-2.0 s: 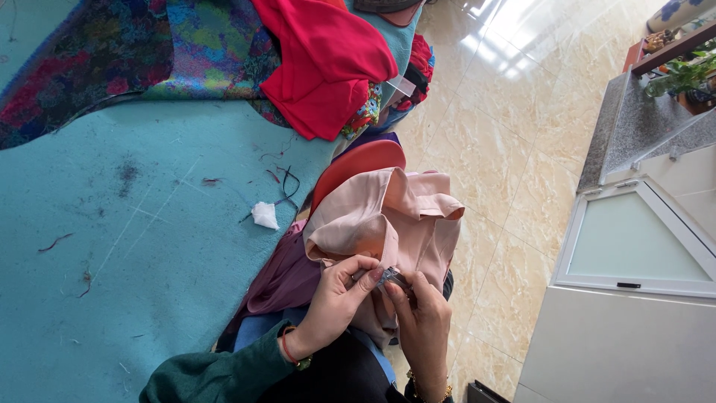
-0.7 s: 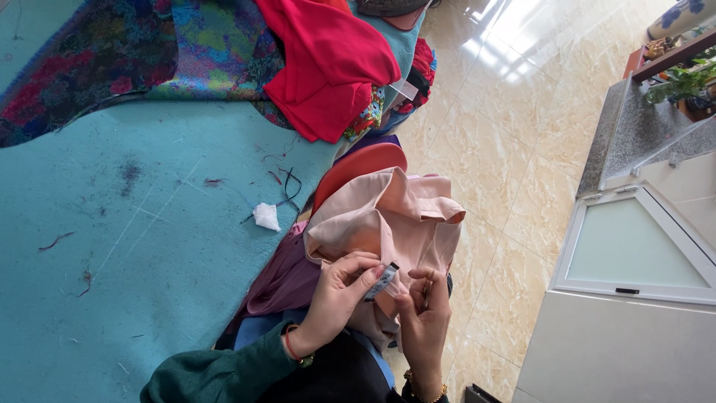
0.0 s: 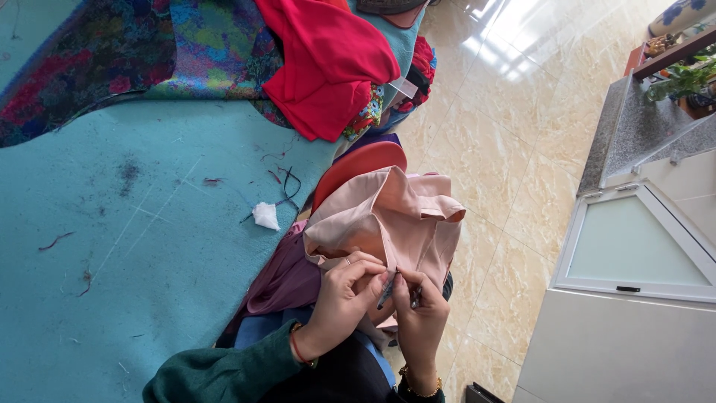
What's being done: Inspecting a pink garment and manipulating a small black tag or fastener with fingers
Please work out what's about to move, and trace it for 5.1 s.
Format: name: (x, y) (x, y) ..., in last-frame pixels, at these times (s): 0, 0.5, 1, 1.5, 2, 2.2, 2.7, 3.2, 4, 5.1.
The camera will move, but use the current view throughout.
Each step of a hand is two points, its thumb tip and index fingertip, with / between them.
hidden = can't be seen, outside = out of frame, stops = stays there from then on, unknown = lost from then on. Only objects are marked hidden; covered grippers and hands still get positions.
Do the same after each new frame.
pink garment: (386, 229) (386, 229) (386, 229) (385, 228) (387, 227) (393, 229) (407, 230) (418, 232) stops
small black and grey clothing tag: (387, 289) (382, 287) (391, 270) (384, 266) (390, 276) (397, 278) (395, 290) (425, 277) (429, 283) (439, 277)
metal thread snips: (415, 298) (412, 301) (411, 297) (407, 295) (401, 292) (408, 295) (415, 292) (436, 289) (438, 293) (452, 288)
left hand: (387, 275)/(387, 278) (384, 268)/(383, 277) (387, 270)/(390, 271) (385, 269)/(389, 269) (387, 274)/(393, 270) (395, 276)/(400, 274) (401, 275)/(406, 276) (424, 273)/(422, 278) (426, 279)/(427, 276) (432, 280)/(434, 282)
right hand: (398, 278)/(395, 272) (397, 280)/(391, 265) (392, 277)/(392, 263) (403, 299)/(401, 270) (393, 298)/(395, 266) (401, 301)/(403, 269) (407, 295)/(405, 263) (429, 296)/(423, 261) (430, 298)/(426, 268) (444, 287)/(434, 265)

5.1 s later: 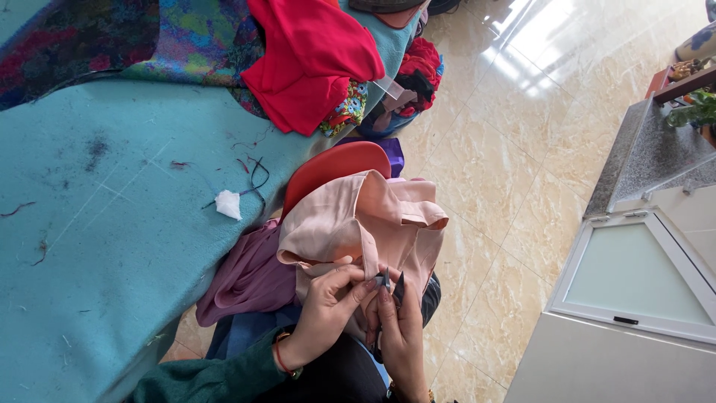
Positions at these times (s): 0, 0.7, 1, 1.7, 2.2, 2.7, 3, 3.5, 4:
small black and grey clothing tag: (380, 281) (374, 276) (375, 277) (381, 279) (378, 278) (366, 283) (369, 281) (368, 283) (395, 287)
metal thread snips: (393, 293) (383, 294) (385, 294) (410, 301) (382, 306) (414, 294) (406, 295) (386, 305) (407, 307)
left hand: (372, 283)/(375, 286) (368, 274)/(372, 273) (369, 276)/(373, 274) (377, 280)/(377, 282) (372, 275)/(374, 281) (367, 269)/(372, 280) (370, 271)/(374, 280) (367, 273)/(375, 275) (376, 281)/(378, 283)
right hand: (383, 291)/(378, 268) (376, 296)/(377, 264) (377, 295)/(377, 266) (387, 288)/(391, 284) (369, 296)/(368, 304) (401, 283)/(393, 276) (384, 278)/(388, 274) (379, 289)/(376, 292) (392, 292)/(389, 287)

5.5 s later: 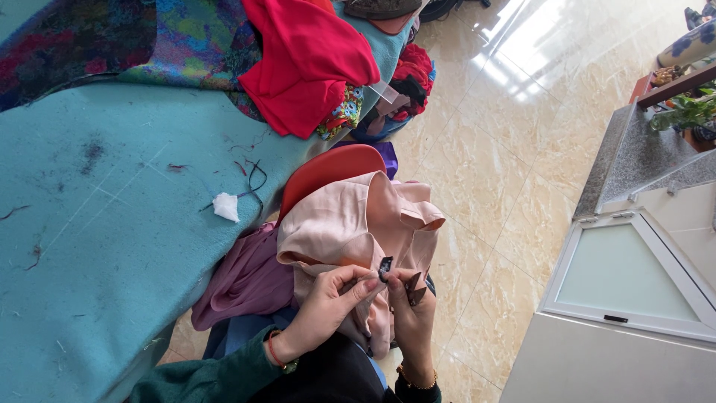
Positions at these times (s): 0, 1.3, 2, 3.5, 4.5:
small black and grey clothing tag: (385, 269) (365, 290) (373, 285) stops
metal thread snips: (413, 290) (387, 328) (384, 298) stops
right hand: (394, 279)/(389, 279) (357, 311)/(362, 298) (378, 299)/(379, 270) (380, 291)/(377, 280) (381, 295)/(380, 270)

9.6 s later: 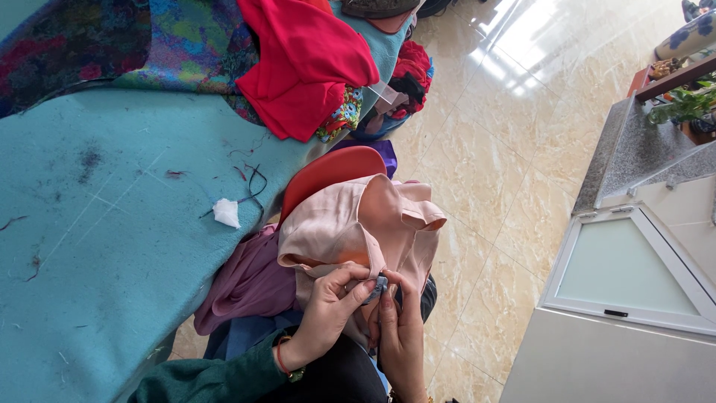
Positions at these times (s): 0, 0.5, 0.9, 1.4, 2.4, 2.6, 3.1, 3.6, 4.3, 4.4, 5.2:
metal thread snips: (390, 301) (393, 302) (411, 295) (403, 297) stops
left hand: (372, 282)/(380, 280) (374, 286)/(381, 283) (382, 295)/(389, 292) (373, 283)/(381, 281) (375, 285)/(381, 283) stops
right hand: (387, 297)/(382, 276) (391, 296)/(382, 281) (409, 291)/(397, 301) (396, 303)/(406, 281) (389, 299)/(397, 286) (389, 299)/(395, 287) (388, 301)/(395, 290) (399, 303)/(405, 298) (389, 302)/(395, 298) (388, 302)/(395, 299) (392, 297)/(395, 301)

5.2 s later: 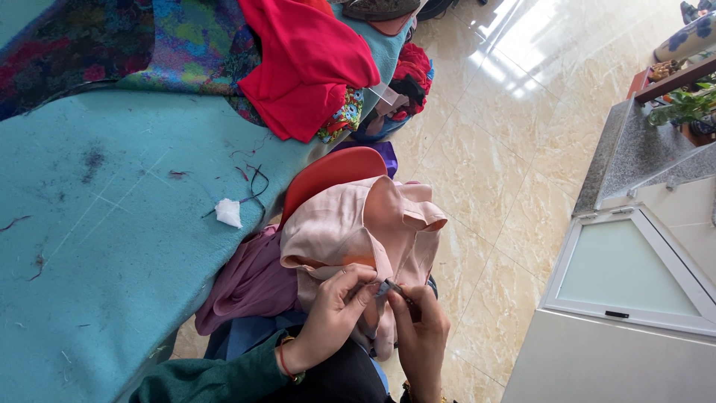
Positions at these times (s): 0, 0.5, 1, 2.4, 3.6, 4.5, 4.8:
metal thread snips: (403, 294) (402, 308) (408, 311) (404, 311) (405, 315) (394, 310) (393, 310)
right hand: (394, 296)/(397, 300) (373, 294)/(393, 275) (392, 293)/(386, 298) (394, 289)/(392, 290) (388, 294)/(394, 280) (387, 285)/(387, 280) (385, 288)/(390, 281)

